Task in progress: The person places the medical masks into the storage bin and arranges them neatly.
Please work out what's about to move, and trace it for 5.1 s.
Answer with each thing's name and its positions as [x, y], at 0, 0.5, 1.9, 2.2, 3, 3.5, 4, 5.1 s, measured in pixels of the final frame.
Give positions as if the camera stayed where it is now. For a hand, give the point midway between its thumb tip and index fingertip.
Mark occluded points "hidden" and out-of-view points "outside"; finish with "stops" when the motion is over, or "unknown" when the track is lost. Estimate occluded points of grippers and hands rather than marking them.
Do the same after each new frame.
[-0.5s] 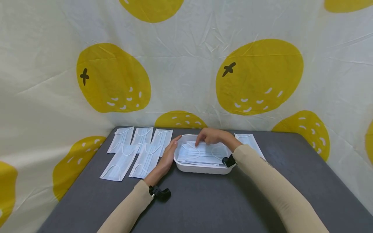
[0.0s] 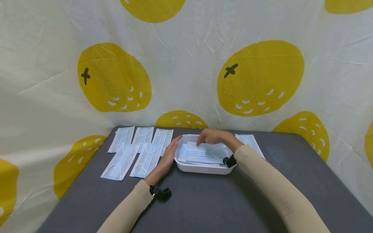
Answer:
light blue medical mask: [251, 142] [251, 142] [251, 142] [251, 142] [251, 142] [251, 142] [256, 153] [259, 152]
right hand: [206, 144] [207, 142] [254, 139] [261, 143] [267, 149] [266, 152] [266, 153] [261, 151]

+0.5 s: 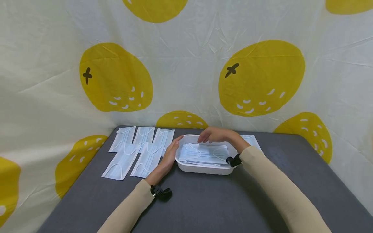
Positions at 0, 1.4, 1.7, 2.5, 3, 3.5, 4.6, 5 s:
light blue medical mask: [252, 142] [252, 142] [252, 142] [252, 142] [252, 142] [258, 150] [261, 149] [261, 149]
right hand: [208, 142] [255, 139] [262, 142] [268, 149] [267, 152] [267, 153] [262, 151] [260, 152]

